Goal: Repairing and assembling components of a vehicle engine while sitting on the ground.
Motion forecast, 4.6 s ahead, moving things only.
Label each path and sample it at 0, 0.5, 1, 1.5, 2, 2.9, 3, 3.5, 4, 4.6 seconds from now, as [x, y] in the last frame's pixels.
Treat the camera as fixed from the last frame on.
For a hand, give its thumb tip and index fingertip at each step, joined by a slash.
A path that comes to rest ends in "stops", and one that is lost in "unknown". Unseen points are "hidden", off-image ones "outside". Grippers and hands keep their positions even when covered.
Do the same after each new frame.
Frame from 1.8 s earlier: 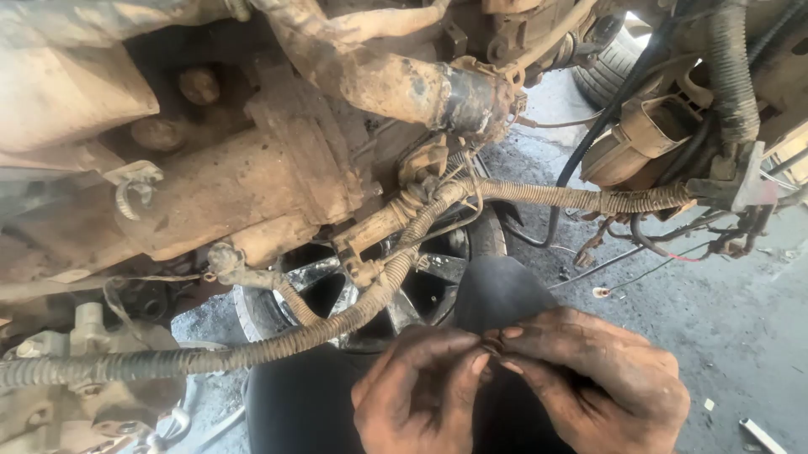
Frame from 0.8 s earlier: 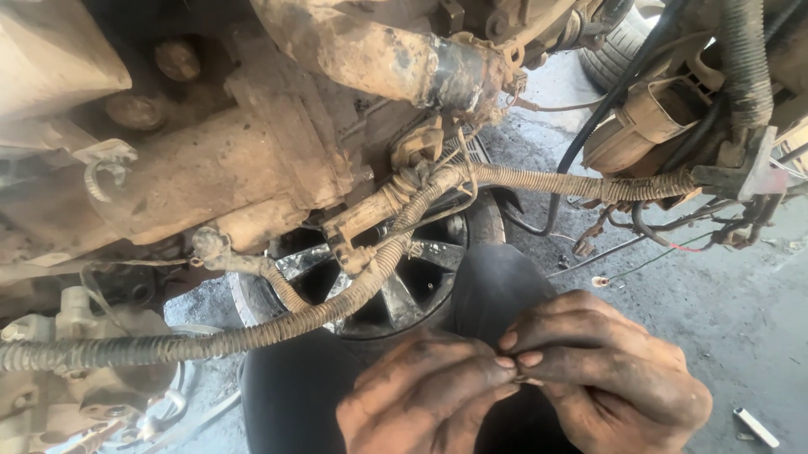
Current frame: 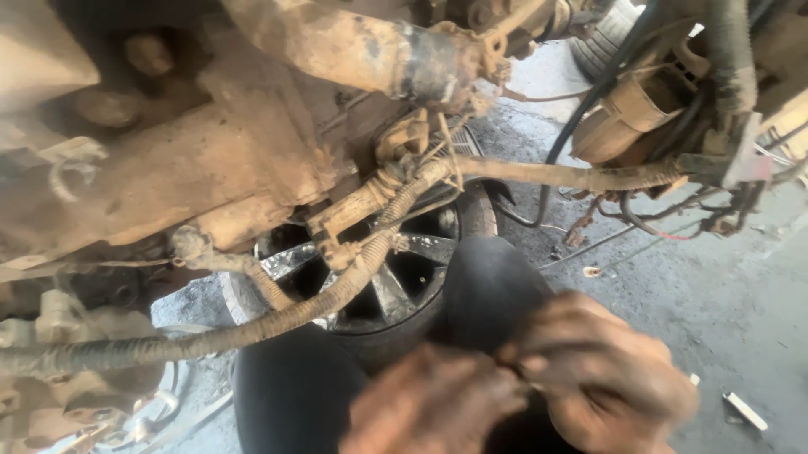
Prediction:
small metal bushing: [505, 367] [484, 338] [480, 337] [485, 338] hidden hidden hidden hidden hidden hidden
dusty clutch slave cylinder: [352, 212] [352, 212] [352, 212] [352, 212] [352, 212] [335, 207] [329, 207] [313, 205] [312, 207] [302, 211]
left hand: [522, 390]/[512, 364] [477, 356]/[470, 334] [475, 347]/[473, 332] [474, 358]/[473, 337] [285, 269]/[334, 250] [309, 255]/[309, 221] [303, 264]/[307, 225] [250, 281]/[282, 226] [238, 270]/[279, 212] [212, 285]/[257, 220]
right hand: [531, 363]/[538, 362] [501, 350]/[497, 318] [502, 343]/[496, 316] [496, 344]/[489, 324] [446, 195]/[449, 171] [394, 156]/[389, 135] [395, 155]/[389, 134] [387, 153]/[372, 137] [387, 169]/[357, 153] [370, 180]/[357, 164]

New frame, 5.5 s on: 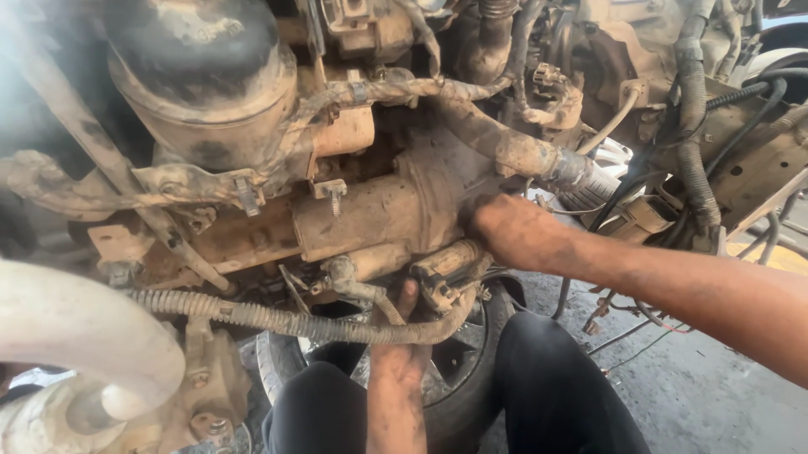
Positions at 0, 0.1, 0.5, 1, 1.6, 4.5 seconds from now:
left hand: [415, 287]/[407, 259] [415, 286]/[406, 258] [417, 289]/[432, 267] [407, 283]/[438, 266] [402, 281]/[443, 256] unknown
right hand: [495, 237]/[490, 238] [492, 240]/[489, 235] [495, 245]/[481, 239] [507, 240]/[497, 232] [494, 247]/[495, 231] [532, 248]/[533, 232]

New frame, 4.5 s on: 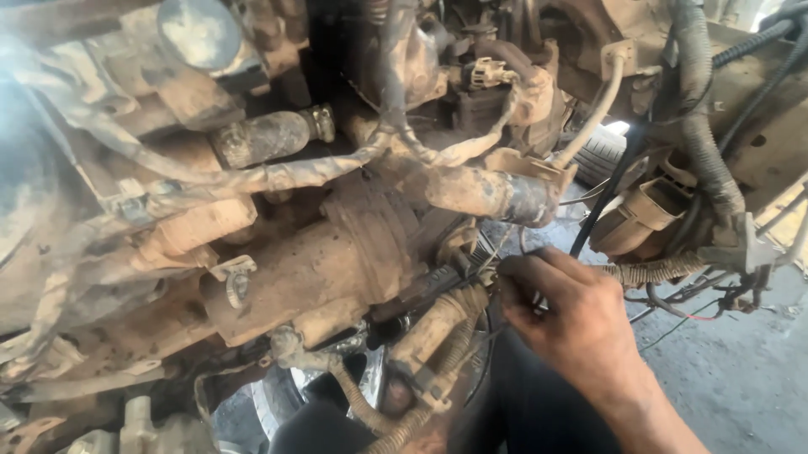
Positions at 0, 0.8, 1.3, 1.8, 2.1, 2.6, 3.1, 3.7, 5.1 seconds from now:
dusty clutch slave cylinder: hidden [437, 332] [440, 339] [444, 336] [450, 339] [466, 344] [453, 343] [467, 352] hidden
right hand: [503, 292]/[502, 274] [500, 287]/[500, 271] [502, 296]/[502, 286] [501, 301]/[500, 280] [503, 295]/[504, 281] [524, 289]/[528, 281] [652, 408]/[656, 406] [601, 367]/[601, 338] [461, 340]/[443, 325]

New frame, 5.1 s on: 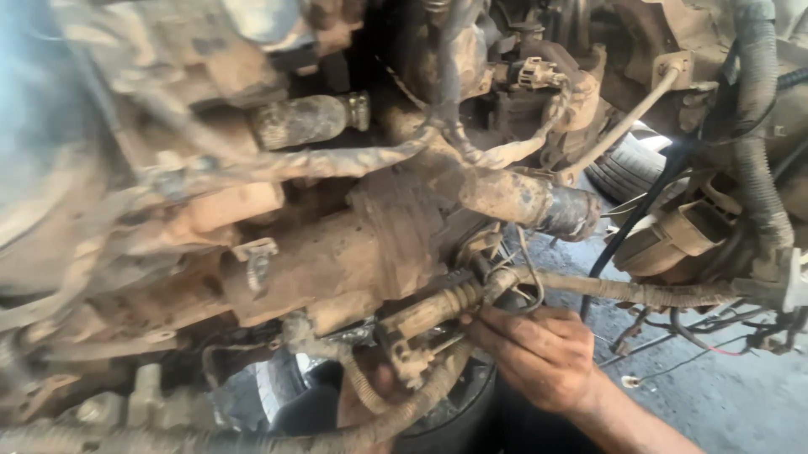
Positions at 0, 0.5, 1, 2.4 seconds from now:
right hand: [482, 338]/[468, 320] [479, 331]/[474, 321] [486, 336]/[476, 319] [471, 355]/[468, 355]

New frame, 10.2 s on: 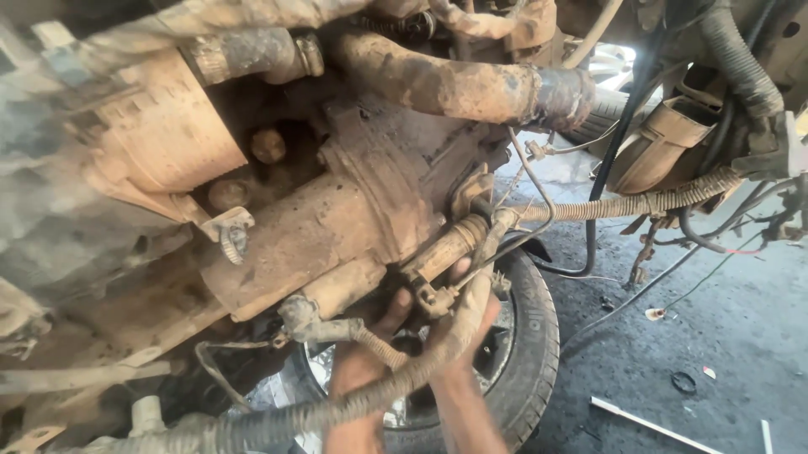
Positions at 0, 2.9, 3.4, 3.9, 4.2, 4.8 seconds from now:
dusty clutch slave cylinder: [441, 256] [443, 284] hidden hidden hidden hidden
left hand: [403, 299]/[406, 281] outside [507, 240]/[485, 229] [483, 232]/[477, 226] [496, 233]/[483, 224] [495, 237]/[485, 220]
right hand: [471, 276]/[461, 267] [691, 350]/[694, 350] [754, 445]/[750, 451] [626, 405]/[624, 409] [524, 254]/[523, 214] [513, 246]/[520, 206]

